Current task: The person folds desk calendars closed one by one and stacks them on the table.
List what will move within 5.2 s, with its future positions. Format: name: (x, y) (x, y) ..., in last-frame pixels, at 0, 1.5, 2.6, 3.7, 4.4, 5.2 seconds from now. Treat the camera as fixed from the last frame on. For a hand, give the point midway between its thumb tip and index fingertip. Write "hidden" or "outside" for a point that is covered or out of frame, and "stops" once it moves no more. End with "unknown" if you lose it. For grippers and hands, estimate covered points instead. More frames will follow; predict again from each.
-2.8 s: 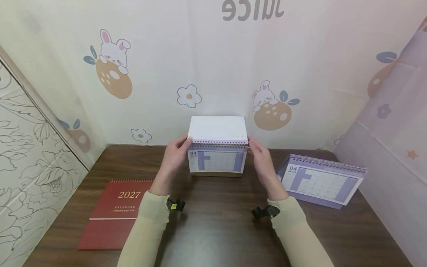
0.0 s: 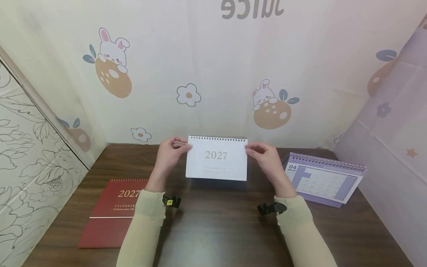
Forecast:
white desk calendar with brown base: (217, 158) (218, 156) (218, 157) (219, 186) (217, 191) (218, 191)
left hand: (194, 145) (199, 152) (198, 156) (193, 185) (192, 198) (192, 202)
right hand: (252, 149) (253, 148) (252, 156) (258, 188) (255, 200) (254, 204)

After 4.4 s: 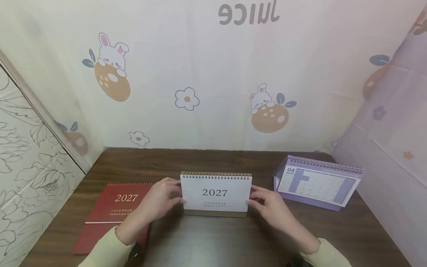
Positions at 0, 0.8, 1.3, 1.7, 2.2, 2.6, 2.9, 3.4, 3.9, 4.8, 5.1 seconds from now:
white desk calendar with brown base: (216, 194) (216, 195) (216, 195) (217, 193) (218, 194) (218, 193) (218, 196) (217, 202) (218, 206) stops
left hand: (190, 201) (190, 205) (189, 208) (190, 207) (189, 210) (192, 206) (194, 198) (195, 194) (196, 203) (195, 206) (201, 209)
right hand: (253, 203) (253, 207) (253, 211) (256, 210) (258, 210) (257, 207) (257, 202) (254, 201) (253, 204) (254, 209) (249, 217)

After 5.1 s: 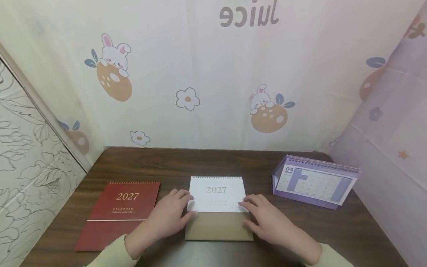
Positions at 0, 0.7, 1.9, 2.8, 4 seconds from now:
white desk calendar with brown base: (218, 207) (217, 207) (218, 208) (218, 207) (201, 207)
left hand: (201, 207) (220, 226) (205, 210) (197, 205) (181, 198)
right hand: (248, 215) (237, 226) (247, 216) (254, 216) (239, 215)

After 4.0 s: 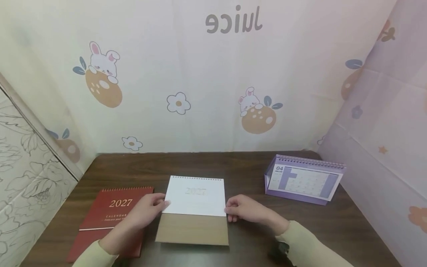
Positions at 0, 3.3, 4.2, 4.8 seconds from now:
white desk calendar with brown base: (194, 209) (117, 223) (113, 223) (113, 223)
left hand: (174, 201) (100, 210) (209, 192) (260, 177)
right hand: (231, 215) (151, 227) (218, 201) (307, 188)

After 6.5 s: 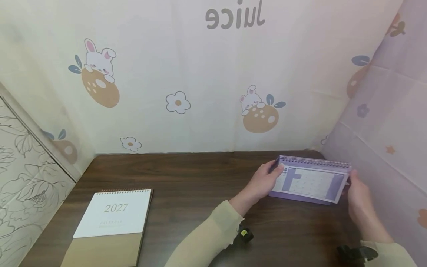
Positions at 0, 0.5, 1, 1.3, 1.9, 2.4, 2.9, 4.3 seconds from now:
purple desk calendar: (310, 180) (312, 181) (313, 174) (316, 172) (318, 172) (314, 181) (312, 183) (313, 185)
left hand: (286, 162) (289, 158) (295, 151) (296, 152) (294, 153) (296, 162) (291, 160) (287, 169)
right hand: (355, 169) (362, 163) (365, 155) (370, 156) (376, 160) (377, 169) (374, 175) (364, 183)

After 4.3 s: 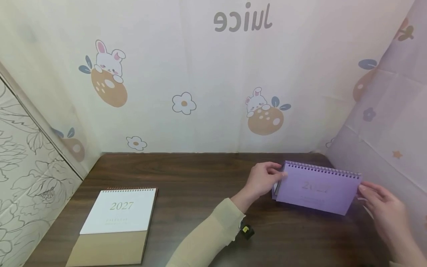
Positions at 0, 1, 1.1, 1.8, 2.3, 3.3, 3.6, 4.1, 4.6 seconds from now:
purple desk calendar: (318, 188) (316, 186) (315, 187) (314, 187) (295, 181) (233, 192) (223, 199) stops
left hand: (292, 172) (291, 171) (291, 173) (289, 175) (271, 172) (207, 187) (197, 195) (198, 199) (197, 210)
right hand: (370, 187) (362, 186) (361, 187) (359, 186) (339, 178) (275, 187) (263, 192) (261, 195) (260, 212)

